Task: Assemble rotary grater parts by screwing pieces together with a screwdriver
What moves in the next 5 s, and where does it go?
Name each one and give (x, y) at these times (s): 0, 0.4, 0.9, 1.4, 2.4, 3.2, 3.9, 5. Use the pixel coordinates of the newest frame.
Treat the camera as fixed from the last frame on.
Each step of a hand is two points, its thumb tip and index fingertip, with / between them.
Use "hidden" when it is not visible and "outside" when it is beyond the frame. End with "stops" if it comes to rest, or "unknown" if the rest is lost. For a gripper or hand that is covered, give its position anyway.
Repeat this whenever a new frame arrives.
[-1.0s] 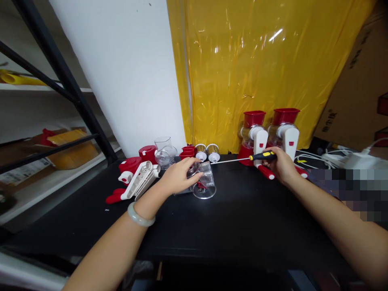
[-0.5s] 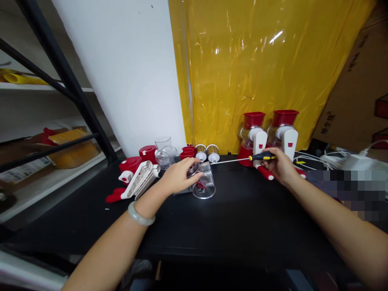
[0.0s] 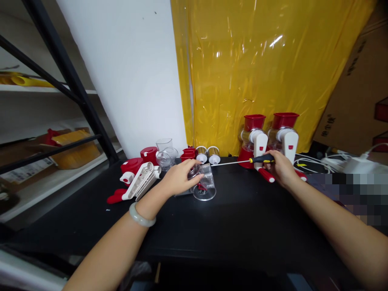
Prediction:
right hand: (266, 150)/(265, 154) (267, 151)/(267, 153) (265, 150)/(266, 152) (267, 147)/(267, 155) (266, 151)/(267, 153) (266, 151)/(266, 153) (272, 145)/(267, 154) (267, 148)/(271, 154)

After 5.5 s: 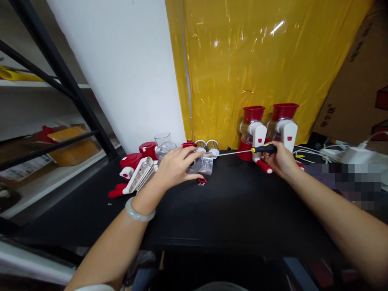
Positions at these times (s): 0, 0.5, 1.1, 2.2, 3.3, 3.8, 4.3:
clear plastic grater housing: (199, 163) (198, 157) (195, 156) (199, 162) stops
left hand: (204, 178)/(202, 153) (193, 163)/(204, 148) (197, 162)/(196, 144) (204, 171)/(198, 148) stops
right hand: (269, 140)/(270, 145) (268, 141)/(269, 146) (270, 140)/(271, 144) (273, 142)/(274, 140) (277, 142)/(275, 139) (274, 140)/(274, 139) (272, 136)/(272, 140)

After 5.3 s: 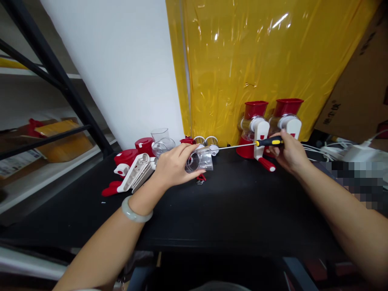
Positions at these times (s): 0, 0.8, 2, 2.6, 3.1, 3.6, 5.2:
clear plastic grater housing: (198, 160) (197, 160) (198, 159) (197, 159) (197, 159) (197, 160) (179, 136)
left hand: (204, 168)/(198, 145) (203, 168)/(198, 145) (203, 168)/(197, 145) (203, 167)/(196, 145) (203, 168)/(197, 145) (204, 168)/(198, 145) (191, 150)/(202, 143)

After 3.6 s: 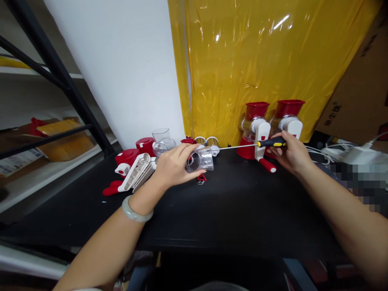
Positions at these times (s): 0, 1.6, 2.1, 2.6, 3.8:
black and yellow screwdriver: (255, 145) (251, 149) (243, 154) (244, 149) (253, 159)
clear plastic grater housing: (198, 160) (180, 137) (186, 139) (191, 141) (189, 144)
left hand: (204, 168)/(199, 145) (192, 150)/(202, 144) unknown
right hand: (281, 130)/(273, 139) (273, 136)/(275, 141) (265, 139)/(265, 145) (268, 135)/(269, 141) (275, 139)/(274, 144)

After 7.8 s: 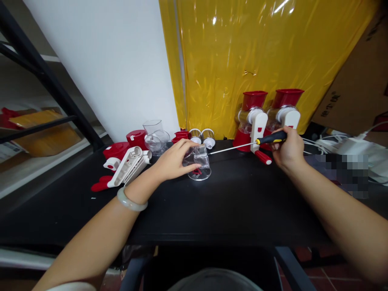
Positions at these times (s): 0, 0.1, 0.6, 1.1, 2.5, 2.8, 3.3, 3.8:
right hand: (282, 127)/(278, 133) (282, 128)/(277, 134) (276, 130)/(274, 135) (276, 132)/(274, 135) (279, 122)/(268, 136) (271, 127)/(272, 132) (274, 127)/(269, 135) (275, 127)/(271, 134)

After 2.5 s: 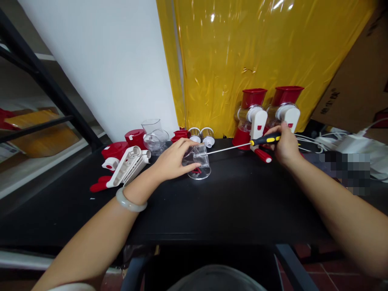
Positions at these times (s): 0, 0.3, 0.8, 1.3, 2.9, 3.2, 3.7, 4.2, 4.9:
black and yellow screwdriver: (247, 144) (248, 142) (248, 142) (248, 143) (250, 143) (254, 136) (259, 136) (258, 136) (253, 138)
clear plastic grater housing: (196, 160) (196, 160) (196, 160) (196, 160) (197, 160) (197, 149) (192, 143) stops
left hand: (200, 165)/(200, 146) (200, 165)/(200, 146) (200, 164)/(200, 146) (200, 165)/(200, 146) (200, 165)/(198, 145) (200, 158)/(195, 135) (197, 154)/(193, 131) (196, 155)/(195, 133) (194, 153)/(195, 134)
right hand: (280, 120)/(269, 134) (271, 125)/(273, 129) (275, 125)/(270, 133) (276, 125)/(271, 132) (274, 123)/(275, 133) (287, 120)/(285, 124) (302, 113)/(293, 123) (304, 112)/(295, 124) (285, 116)/(284, 129)

